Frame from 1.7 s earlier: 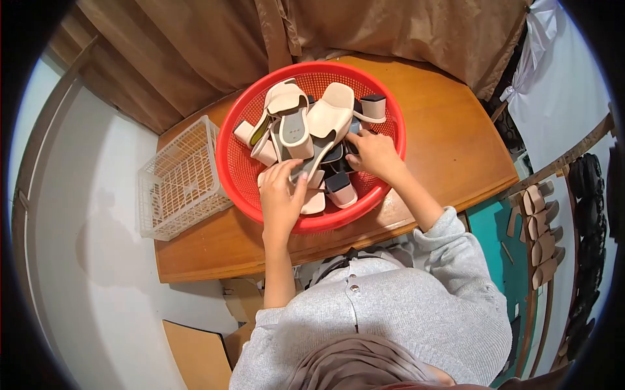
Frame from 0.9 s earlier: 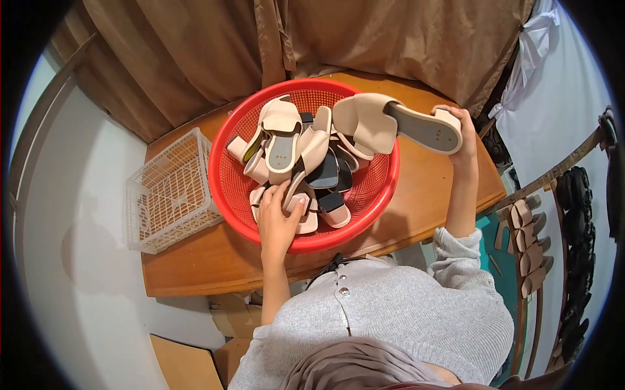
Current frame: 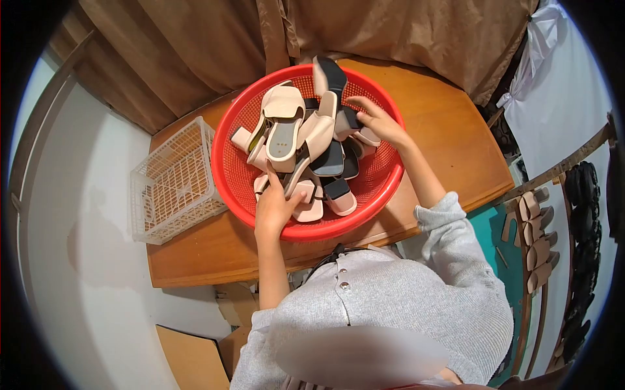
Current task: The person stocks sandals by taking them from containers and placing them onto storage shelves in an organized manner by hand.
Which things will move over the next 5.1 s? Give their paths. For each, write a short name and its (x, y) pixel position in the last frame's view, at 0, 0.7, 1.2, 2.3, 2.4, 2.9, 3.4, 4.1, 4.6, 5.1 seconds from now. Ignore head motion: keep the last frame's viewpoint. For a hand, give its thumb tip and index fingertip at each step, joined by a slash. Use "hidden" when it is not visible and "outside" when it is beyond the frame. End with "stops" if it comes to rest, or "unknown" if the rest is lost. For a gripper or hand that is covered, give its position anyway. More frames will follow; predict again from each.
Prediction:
beige wide-strap heeled sandal: hidden (356, 140) (402, 106) (216, 175) (215, 171) (269, 148) (497, 237) (541, 292) (548, 288) (548, 287)
beige wide-strap heeled sandal: (282, 125) (282, 125) (282, 125) (275, 130) (274, 131) (340, 152) (509, 254) (527, 329) (538, 304) (539, 298)
left hand: (303, 196)/(266, 160) (303, 195)/(268, 160) (299, 183)/(265, 156) (232, 182)/(224, 175) (237, 177)/(224, 174) (325, 192)/(285, 159) (468, 269)/(463, 220) (522, 306)/(530, 278) (531, 298)/(538, 278) (534, 290)/(538, 277)
right hand: (357, 113)/(346, 100) (364, 140)/(370, 124) (471, 129)/(442, 119) (281, 120)/(269, 99) (277, 109)/(265, 93) (330, 126)/(320, 103) (505, 250)/(516, 217) (531, 338)/(536, 337) (538, 304)/(539, 311) (534, 302)/(537, 306)

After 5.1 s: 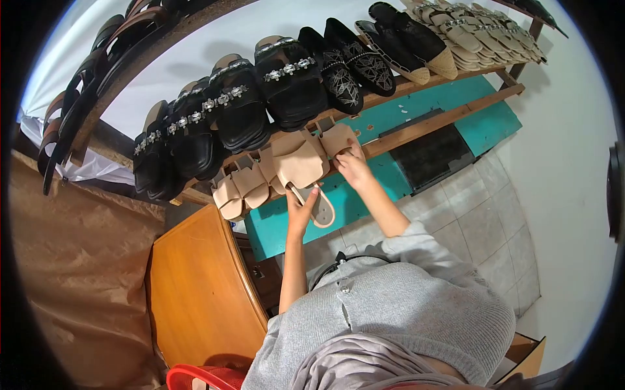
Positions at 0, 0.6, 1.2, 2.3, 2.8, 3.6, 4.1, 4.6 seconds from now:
beige wide-strap heeled sandal: (305, 174) (354, 176) (376, 121) (368, 127) (370, 126) (371, 131) stops
left hand: (316, 189)/(300, 178) (342, 185)/(343, 175) (355, 149)/(335, 123) (336, 145)/(336, 124) (333, 144)/(333, 123) (345, 182)/(325, 155) (299, 331)/(259, 337) outside
right hand: (342, 154)/(351, 138) (369, 164)/(362, 161) (382, 116)/(373, 112) (374, 131)/(365, 127) (376, 130)/(367, 127) (353, 159)/(348, 146) (285, 333)/(255, 337) outside

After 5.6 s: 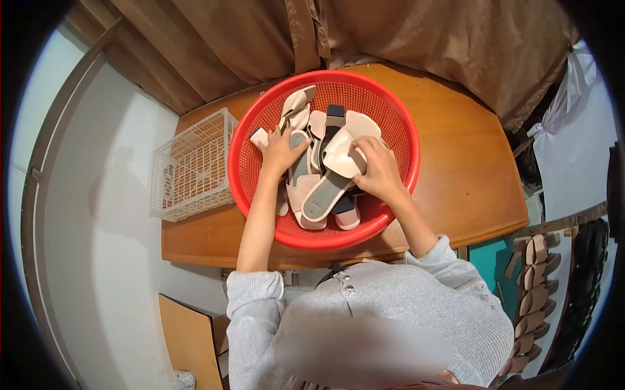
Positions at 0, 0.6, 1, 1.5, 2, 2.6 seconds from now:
glossy cream heeled sandal: (337, 168) (373, 150) (361, 137) (346, 136) (345, 133) (366, 114)
pinkish beige overlap-strap sandal: (304, 177) (309, 178) (268, 160) (282, 177) (275, 170) (275, 170)
beige block-heel sandal: hidden (323, 144) (323, 144) (323, 144) (320, 147) (343, 141)
left hand: (309, 144)/(289, 123) (312, 149)/(312, 136) (220, 129)/(223, 123) (257, 133)/(257, 121) (327, 171)/(325, 153) (328, 138)/(336, 126)
right hand: (358, 173)/(353, 149) (388, 148)/(404, 135) (383, 130)/(397, 117) (356, 128)/(339, 116) (352, 147)/(365, 120) (374, 125)/(382, 107)

